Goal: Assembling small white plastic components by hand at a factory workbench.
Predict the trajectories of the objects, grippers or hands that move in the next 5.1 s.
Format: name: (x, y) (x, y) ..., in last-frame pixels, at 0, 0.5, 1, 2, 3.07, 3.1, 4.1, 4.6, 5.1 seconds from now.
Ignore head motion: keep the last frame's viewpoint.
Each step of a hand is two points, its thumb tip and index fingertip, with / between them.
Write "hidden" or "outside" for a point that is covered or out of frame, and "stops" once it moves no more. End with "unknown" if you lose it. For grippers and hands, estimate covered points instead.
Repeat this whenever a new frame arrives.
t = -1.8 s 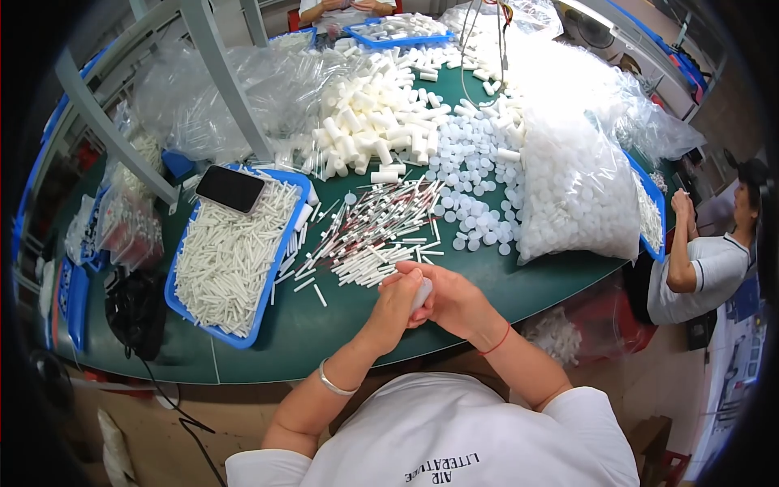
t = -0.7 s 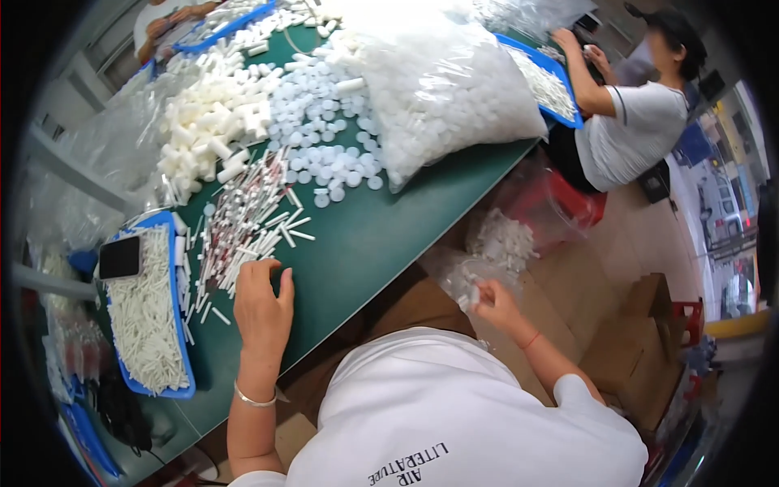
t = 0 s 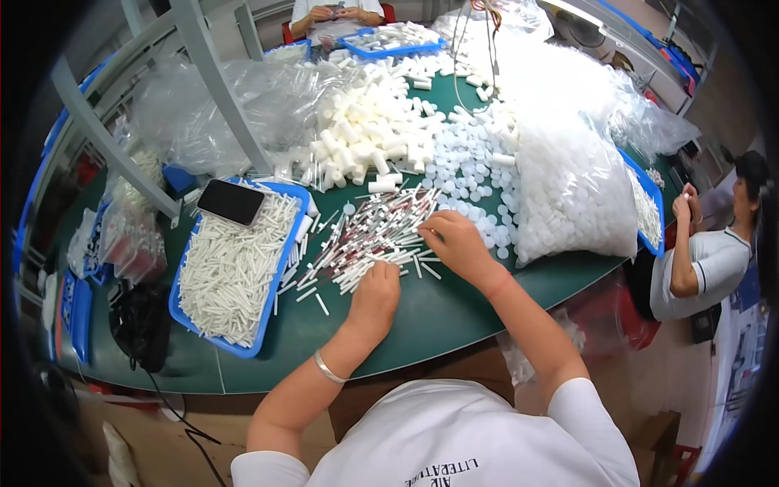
thin white stick with wires: hidden hidden (430, 271) (449, 274) (485, 258) (485, 257) (460, 255) (480, 232) (442, 228)
translucent round cap: hidden hidden hidden (446, 245) (434, 256) (434, 256) (438, 262) (457, 235) hidden
white foam cylinder: (382, 187) (382, 187) (382, 187) (382, 187) (382, 187) (382, 187) (382, 187) (388, 203) (394, 221)
left hand: (394, 280)/(393, 275) (396, 275)/(397, 263) (403, 271)/(402, 265) (445, 258)/(447, 246) (435, 264)/(439, 243) (435, 264)/(439, 243) (435, 266)/(435, 251) (379, 195)/(378, 187) (402, 234)/(392, 215)
right hand: (426, 234)/(427, 230) (429, 231)/(431, 229) (440, 270)/(434, 263) (458, 279)/(460, 271) (468, 261)/(470, 251) (468, 262)/(470, 252) (446, 257)/(441, 253) (466, 228)/(462, 228) (442, 237)/(436, 229)

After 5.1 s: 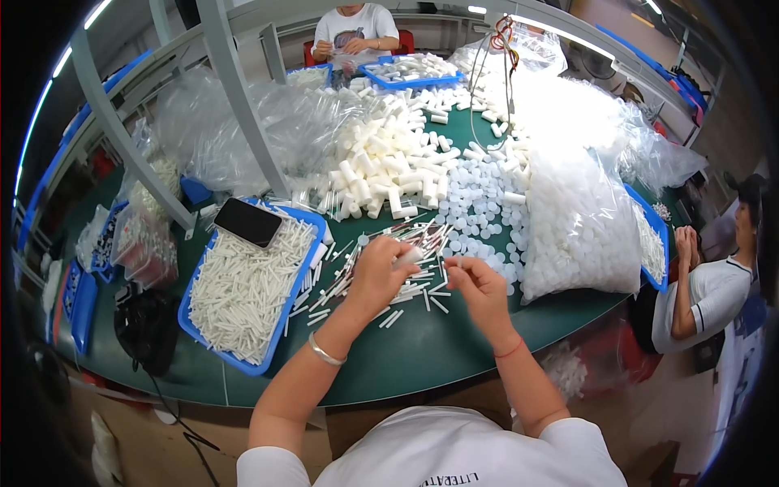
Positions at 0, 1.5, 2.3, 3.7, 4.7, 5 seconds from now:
white foam cylinder: (409, 256) (426, 288) (443, 277) (442, 314) (441, 327) (426, 336)
clear plastic tube: hidden hidden (348, 209) (427, 308) (428, 327) (424, 336)
left hand: (415, 267)/(407, 249) (316, 205)/(318, 204) (338, 222)/(346, 203) (426, 317)/(433, 309) (427, 333)/(428, 321) (442, 336)/(427, 337)
right hand: (454, 273)/(448, 265) (429, 298)/(431, 282) (441, 289)/(442, 273) (444, 324)/(441, 304) (447, 332)/(440, 316) (438, 344)/(428, 319)

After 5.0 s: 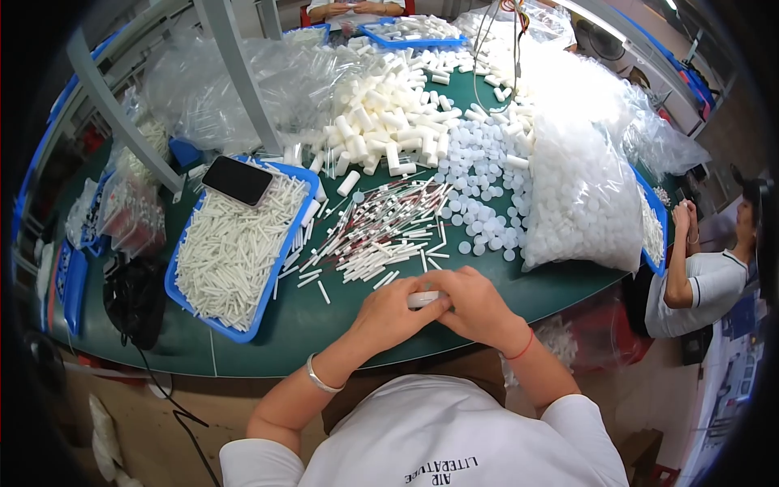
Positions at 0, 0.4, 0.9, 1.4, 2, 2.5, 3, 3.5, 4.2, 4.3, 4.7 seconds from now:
white foam cylinder: (422, 300) (442, 288) (433, 295) (433, 309) (492, 347) hidden hidden hidden hidden hidden hidden
clear plastic tube: (420, 300) (441, 289) (437, 299) (433, 309) (492, 347) hidden hidden hidden hidden hidden hidden
thin white stick with wires: hidden hidden hidden hidden hidden hidden hidden (447, 248) (450, 269) (447, 269) (464, 266)
left hand: (439, 300)/(423, 302) (435, 275)/(445, 289) (425, 283)/(436, 306) (426, 281)/(435, 307) (477, 307)/(483, 334) (417, 261)/(417, 259) (421, 266)/(422, 262) (421, 258)/(425, 245) (435, 275)/(435, 267) (438, 279)/(438, 273) (455, 240)/(456, 226)
right hand: (435, 309)/(425, 281) (444, 297)/(437, 277) (430, 297)/(406, 282) (442, 287)/(412, 272) (489, 365)/(507, 323) (514, 385)/(531, 365) (432, 228)/(432, 226) (457, 253)/(459, 245) (459, 273)/(457, 263) (457, 277)/(454, 264) (477, 273)/(477, 265)

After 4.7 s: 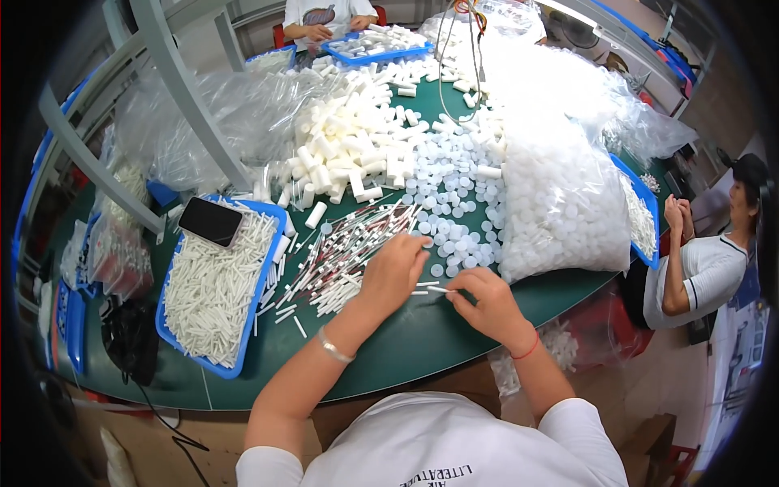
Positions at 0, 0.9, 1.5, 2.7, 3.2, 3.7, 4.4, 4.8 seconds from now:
thin white stick with wires: (438, 290) (485, 268) (497, 283) (527, 280) (487, 274) (463, 283) (442, 292) (446, 265)
translucent round cap: (427, 243) (418, 276) outside hidden hidden hidden hidden hidden
translucent round cap: hidden hidden hidden (445, 224) (432, 276) (410, 288) (415, 298) (421, 267)
left hand: (428, 262)/(428, 249) (417, 283)/(418, 263) outside (445, 225)/(440, 213) (435, 284)/(433, 265) (405, 296)/(408, 272) (413, 303)/(414, 287) (400, 257)/(397, 238)
right hand: (453, 296)/(451, 288) (467, 272)/(464, 262) (484, 284)/(483, 276) (514, 282)/(511, 273) (470, 278)/(468, 265) (444, 290)/(443, 275) (427, 297)/(422, 291) (434, 267)/(430, 262)

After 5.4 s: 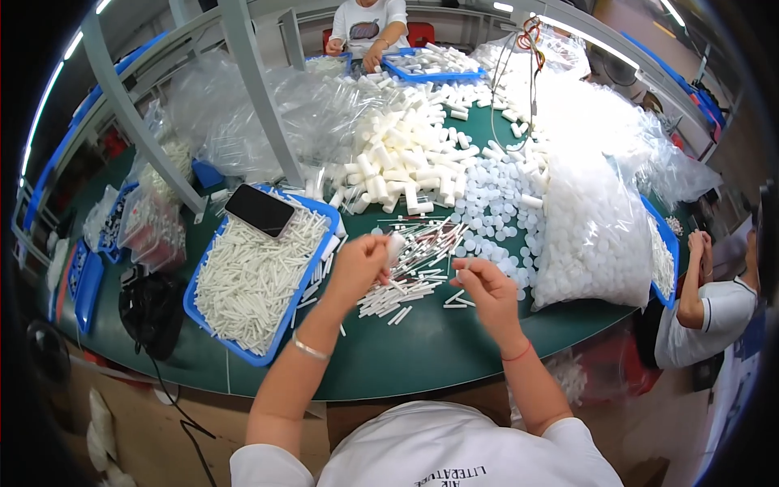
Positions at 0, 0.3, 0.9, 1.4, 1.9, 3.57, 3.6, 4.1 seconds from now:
white foam cylinder: (394, 248) (428, 287) (424, 309) (424, 299) (447, 283) hidden hidden (446, 349)
clear plastic tube: hidden hidden hidden hidden (367, 201) hidden hidden (446, 348)
left hand: (383, 245)/(391, 243) (419, 289)/(427, 281) (419, 303)/(426, 296) (407, 263)/(403, 246) (372, 212)/(372, 197) (444, 335)/(444, 351) (443, 335)/(441, 351) (443, 324)/(448, 351)
right hand: (465, 275)/(459, 268) (440, 287)/(440, 275) (446, 304)/(445, 296) (433, 313)/(430, 292) (445, 293)/(449, 276) (445, 348)/(426, 330) (444, 348)/(425, 330) (454, 330)/(428, 315)

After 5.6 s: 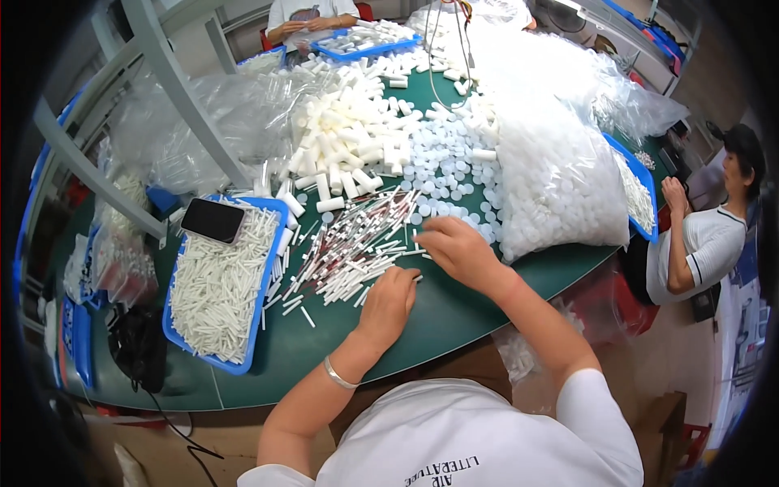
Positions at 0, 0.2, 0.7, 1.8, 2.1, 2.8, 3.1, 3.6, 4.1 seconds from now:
thin white stick with wires: hidden hidden (409, 255) (430, 280) (442, 289) (490, 253) (475, 259) (470, 269) (454, 266)
translucent round cap: hidden hidden hidden hidden hidden (431, 240) (426, 256) (424, 267) (426, 271)
left hand: (413, 284)/(413, 275) (411, 285)/(411, 279) (399, 267)/(403, 259) (416, 287)/(416, 280) (433, 294)/(433, 284) (433, 243)/(430, 232) (426, 264)/(426, 247) (423, 276)/(423, 252) (426, 283)/(425, 266)
right hand: (438, 255)/(431, 250) (408, 228)/(398, 224) (425, 261)/(425, 255) (441, 283)/(423, 260) (444, 293)/(434, 264) (474, 256)/(471, 248) (460, 262)/(458, 253) (455, 274)/(455, 267) (438, 275)/(437, 268)

